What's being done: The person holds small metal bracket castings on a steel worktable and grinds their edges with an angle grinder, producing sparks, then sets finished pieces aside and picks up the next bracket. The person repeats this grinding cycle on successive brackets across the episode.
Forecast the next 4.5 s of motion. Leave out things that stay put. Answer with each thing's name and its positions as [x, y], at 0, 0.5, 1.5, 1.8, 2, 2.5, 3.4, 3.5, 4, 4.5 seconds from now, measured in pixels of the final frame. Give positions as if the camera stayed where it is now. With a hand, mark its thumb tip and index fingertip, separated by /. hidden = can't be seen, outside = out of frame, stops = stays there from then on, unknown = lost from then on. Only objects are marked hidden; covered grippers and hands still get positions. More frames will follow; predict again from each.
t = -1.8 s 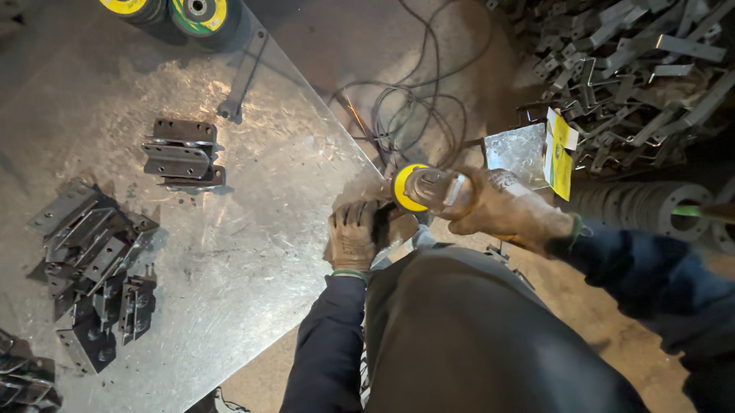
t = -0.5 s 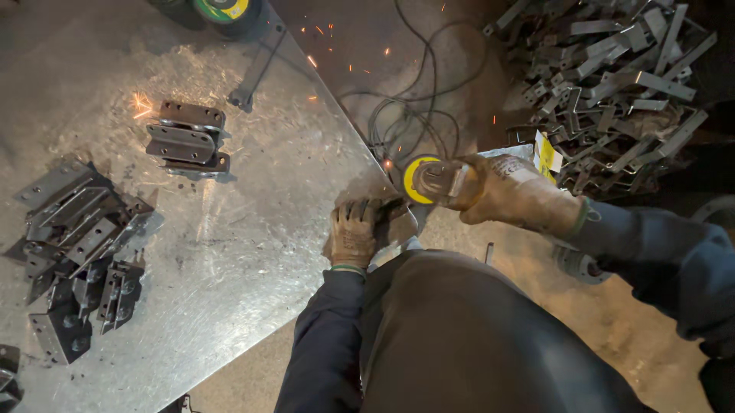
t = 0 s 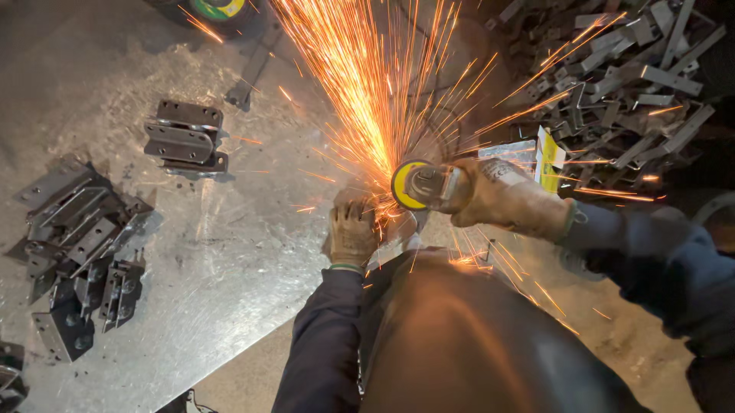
small steel bracket: [385, 211] [384, 208] [374, 215] [372, 209] [371, 211] [369, 211] [364, 213] [360, 217] [361, 210] [361, 210]
left hand: [380, 220]/[375, 201] [369, 217]/[371, 196] [366, 220]/[358, 202] [368, 214]/[360, 191] [363, 216]/[360, 193] [365, 216]/[356, 195] [355, 216]/[353, 196] [353, 217]/[349, 197] stops
right hand: [454, 223]/[443, 182] [455, 220]/[444, 176] [437, 220]/[437, 169] [438, 214]/[427, 181] [432, 216]/[427, 169] [431, 213]/[423, 179] [425, 220]/[423, 184] [417, 221]/[419, 171] [423, 216]/[425, 179] [421, 215]/[408, 189]

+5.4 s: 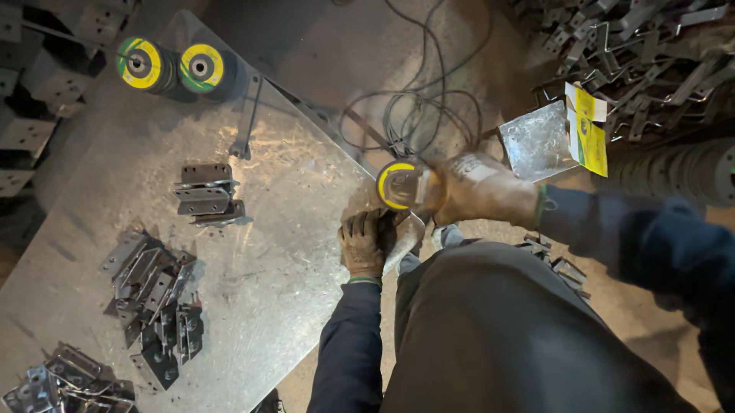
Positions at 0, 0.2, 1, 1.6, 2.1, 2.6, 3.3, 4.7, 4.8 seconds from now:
yellow angle grinder: [425, 188] [430, 183] [437, 187] [431, 184] [432, 186] [446, 187] [451, 193] [445, 197] [442, 198]
left hand: [384, 226]/[378, 208] [382, 227]/[377, 204] [390, 229]/[375, 205] [380, 226]/[370, 203] [387, 228]/[373, 208] [385, 233]/[370, 212] [379, 230]/[368, 215] [376, 235]/[365, 218] [374, 241]/[366, 219]
right hand: [444, 221]/[439, 186] [444, 220]/[431, 168] [446, 223]/[443, 171] [439, 217]/[431, 162] [436, 218]/[426, 177] [438, 218]/[426, 186] [443, 218]/[434, 202] [440, 223]/[426, 197] [436, 228]/[422, 203]

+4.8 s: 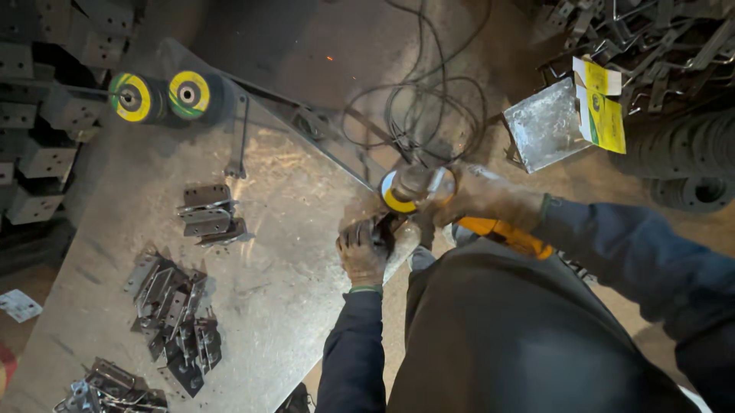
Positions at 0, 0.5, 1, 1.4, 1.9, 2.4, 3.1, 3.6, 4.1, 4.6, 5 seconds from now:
yellow angle grinder: [442, 193] [444, 192] [439, 198] [437, 197] [443, 197] [440, 200] [408, 188] [410, 187] [419, 179] [419, 182] [416, 186]
left hand: [380, 238]/[370, 217] [383, 234]/[368, 216] [387, 234]/[371, 224] [372, 230]/[367, 217] [381, 230]/[369, 223] [383, 235]/[366, 226] [380, 224]/[365, 211] stops
right hand: [437, 225]/[422, 199] [434, 215]/[427, 196] [431, 222]/[412, 199] [431, 224]/[419, 199] [435, 222]/[424, 207] [433, 220]/[425, 210] [418, 222]/[412, 181] [425, 222]/[418, 177] [439, 212]/[431, 169] [436, 218]/[429, 178] [429, 222]/[422, 174]

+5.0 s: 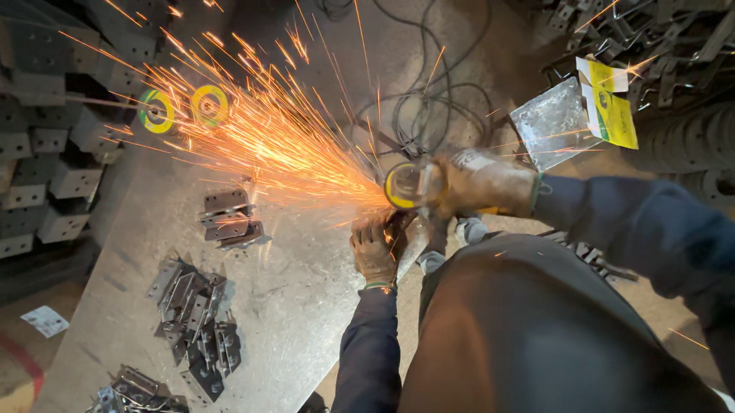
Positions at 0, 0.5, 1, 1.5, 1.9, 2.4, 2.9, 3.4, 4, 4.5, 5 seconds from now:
yellow angle grinder: [430, 187] [425, 191] [431, 193] [444, 194] [448, 197] [442, 207] [445, 205] [444, 214] [448, 214] [450, 211] [503, 189]
small steel bracket: [396, 226] [393, 230] [395, 231] [396, 231] [397, 231] [390, 244] [390, 249] [389, 251] [391, 252] [390, 245] [375, 228]
left hand: [398, 230]/[385, 213] [394, 234]/[382, 214] [398, 234]/[379, 217] [386, 233]/[377, 223] [384, 234]/[377, 225] [390, 248]/[373, 237] [377, 249]/[371, 245] [381, 253]/[371, 248] [375, 254]/[371, 249] [377, 247]/[372, 240] [369, 234]/[358, 220]
right hand: [443, 220]/[434, 175] [441, 224]/[430, 166] [440, 221]/[433, 172] [441, 216]/[435, 201] [443, 218]/[434, 204] [438, 226]/[428, 199] [437, 221]/[426, 207] [441, 234]/[444, 221] [443, 232]/[430, 221] [443, 227]/[430, 221] [483, 210]/[466, 185]

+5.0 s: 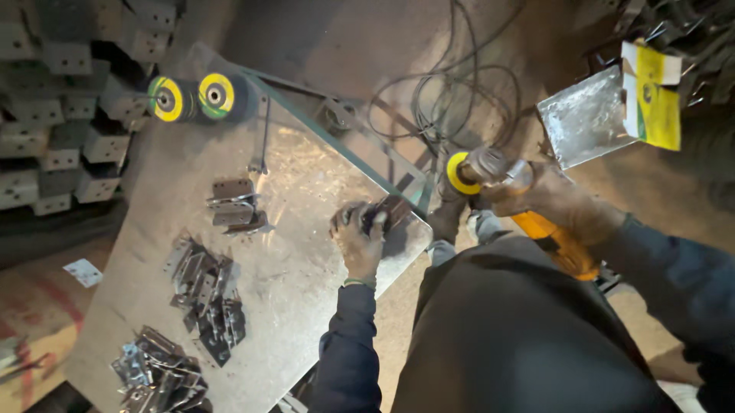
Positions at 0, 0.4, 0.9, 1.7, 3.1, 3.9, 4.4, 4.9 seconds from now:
yellow angle grinder: [519, 188] [525, 201] [488, 206] [462, 194] [457, 199] [466, 188] [465, 193] [473, 198]
small steel bracket: [386, 215] [394, 202] [409, 212] stops
left hand: [379, 220]/[370, 206] [399, 230]/[389, 206] [403, 234]/[399, 211] [406, 229]/[405, 210] stops
right hand: [496, 209]/[481, 180] [504, 225]/[495, 197] [474, 239]/[468, 196] [468, 235]/[472, 175] [461, 241]/[458, 180] [473, 232]/[468, 183] [472, 232]/[474, 174] [462, 236]/[463, 181]

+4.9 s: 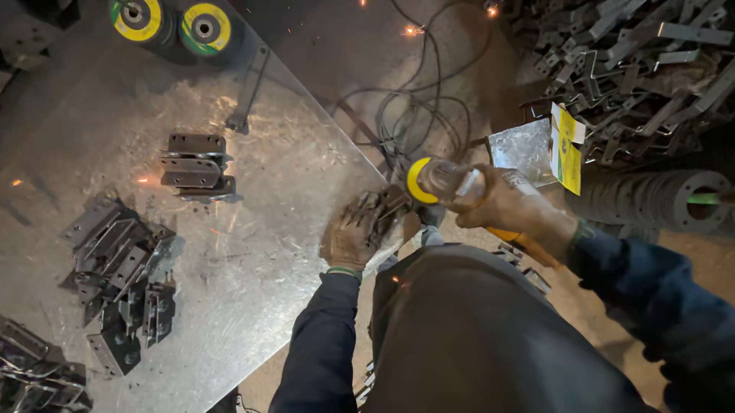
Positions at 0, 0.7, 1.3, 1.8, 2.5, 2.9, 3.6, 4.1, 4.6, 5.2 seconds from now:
right hand: [453, 221]/[450, 174] [460, 230]/[459, 181] [462, 227]/[458, 183] [452, 227]/[452, 175] [450, 220]/[447, 188] [452, 226]/[438, 191] [447, 228]/[436, 185] [449, 227]/[439, 191] [453, 223]/[445, 197] [445, 222]/[431, 191]

